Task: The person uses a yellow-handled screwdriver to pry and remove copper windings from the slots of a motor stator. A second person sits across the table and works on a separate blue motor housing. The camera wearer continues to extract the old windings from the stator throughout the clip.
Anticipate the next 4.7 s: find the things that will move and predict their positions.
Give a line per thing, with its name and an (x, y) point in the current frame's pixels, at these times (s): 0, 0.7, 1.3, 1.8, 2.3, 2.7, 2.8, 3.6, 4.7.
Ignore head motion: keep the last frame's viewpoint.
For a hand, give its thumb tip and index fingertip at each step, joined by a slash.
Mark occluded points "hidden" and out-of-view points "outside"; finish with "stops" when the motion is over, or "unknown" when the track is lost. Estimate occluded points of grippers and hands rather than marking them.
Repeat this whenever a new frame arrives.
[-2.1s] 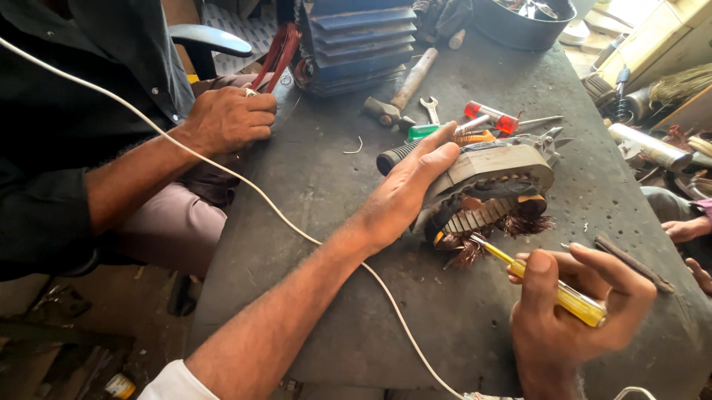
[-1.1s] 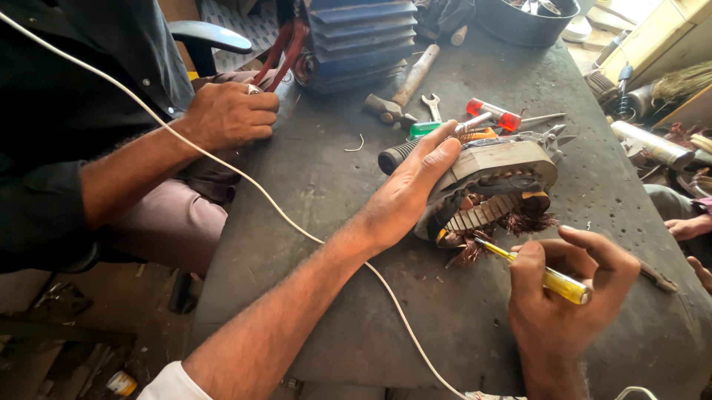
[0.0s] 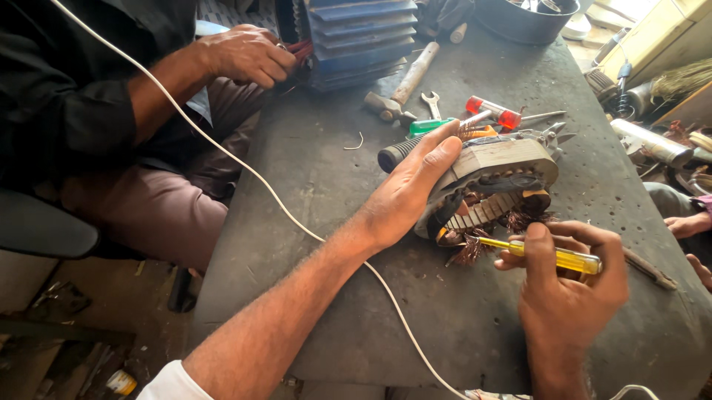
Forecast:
yellow-handled screwdriver: (540, 254) (533, 249) (532, 248) (522, 242) (533, 238) (533, 239) (528, 236) (552, 265) (548, 263)
left hand: (447, 145)/(461, 123) (449, 145)/(467, 122) (454, 152)/(485, 122) (457, 161)/(498, 141) (461, 161)/(499, 145) (458, 163)/(495, 139) (455, 160)/(493, 137) (448, 147)/(471, 121) (444, 143)/(450, 110)
right hand: (538, 226)/(557, 224) (527, 229)/(536, 232) (527, 226)/(548, 224) (516, 227)/(535, 219) (524, 221)/(542, 225) (507, 231)/(532, 224) (501, 230)/(527, 222) (572, 247)/(610, 246) (569, 240)/(605, 242)

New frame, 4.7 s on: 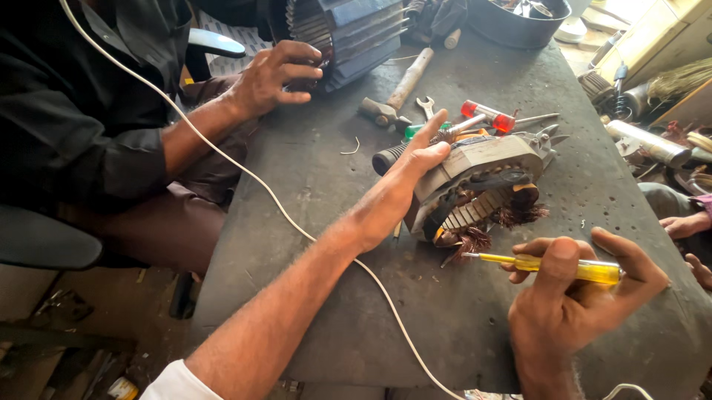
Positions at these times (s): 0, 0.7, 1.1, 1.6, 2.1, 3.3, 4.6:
yellow-handled screwdriver: (542, 264) (549, 259) (533, 256) (533, 248) (529, 250) (549, 257) (531, 250)
grey motor stator with copper windings: (474, 190) (479, 191) (481, 194) (483, 192) (482, 189) (484, 185) (488, 188)
left hand: (436, 147)/(443, 114) (441, 154)/(436, 119) (455, 170)/(465, 165) (464, 207)/(465, 139) (458, 209)/(458, 134) (467, 224)/(469, 214) (465, 245)/(456, 226)
right hand: (561, 241)/(598, 243) (552, 240)/(602, 241) (527, 236)/(573, 224) (533, 229)/(566, 222) (529, 235)/(556, 234) (563, 242)/(586, 256) (535, 234)/(554, 235)

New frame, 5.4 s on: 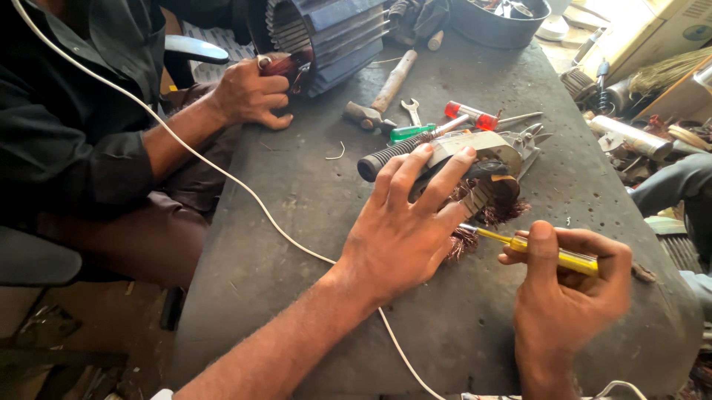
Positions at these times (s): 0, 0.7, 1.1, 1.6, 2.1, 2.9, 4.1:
yellow-handled screwdriver: (531, 248) (520, 250) (516, 251) (523, 245) (541, 245) (514, 278) (465, 241)
left hand: (450, 234)/(462, 202) (450, 246)/(466, 199) (452, 254)/(477, 198) (451, 244)/(447, 222) (453, 237)/(456, 195) (443, 213)/(467, 183) (454, 218)/(466, 192)
right hand: (543, 224)/(565, 236) (529, 228)/(554, 228) (524, 226)/(546, 225) (527, 223)/(550, 224) (556, 223)/(583, 234) (496, 236)/(518, 209) (451, 248)/(459, 210)

